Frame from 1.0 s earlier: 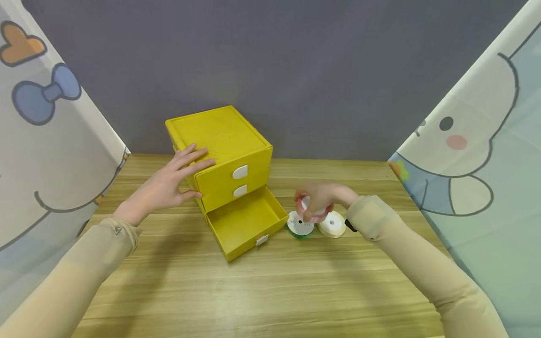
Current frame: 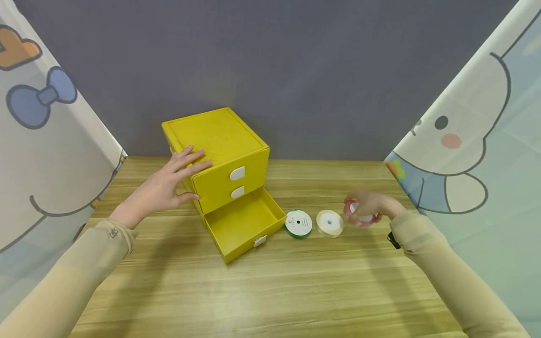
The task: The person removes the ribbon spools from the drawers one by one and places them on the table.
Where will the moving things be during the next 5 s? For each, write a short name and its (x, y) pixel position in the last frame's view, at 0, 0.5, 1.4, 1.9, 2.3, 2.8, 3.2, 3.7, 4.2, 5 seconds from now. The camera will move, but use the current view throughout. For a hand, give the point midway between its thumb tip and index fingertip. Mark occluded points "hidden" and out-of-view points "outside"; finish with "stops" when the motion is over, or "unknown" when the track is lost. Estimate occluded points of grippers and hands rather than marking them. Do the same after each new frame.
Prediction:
right hand: (351, 217) (353, 222) (353, 224) (352, 224) (352, 224) (347, 217) (331, 215) (305, 218) (285, 233) (259, 256)

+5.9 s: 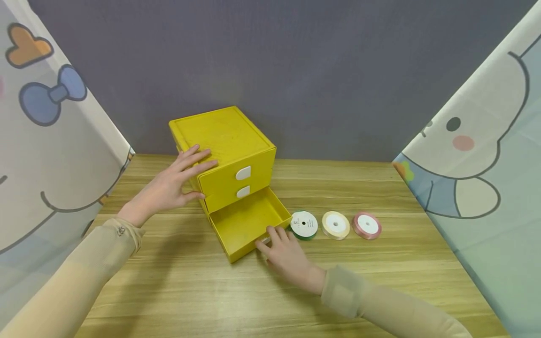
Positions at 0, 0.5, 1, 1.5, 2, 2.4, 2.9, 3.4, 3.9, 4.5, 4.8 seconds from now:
yellow drawer with white handle: (250, 227) (250, 227) (250, 227) (249, 226) (247, 223) (246, 220) (244, 216) (242, 211) (240, 209) stops
right hand: (260, 257) (259, 251) (255, 248) (253, 245) (251, 238) (248, 233) (243, 223) (240, 216) (237, 214) stops

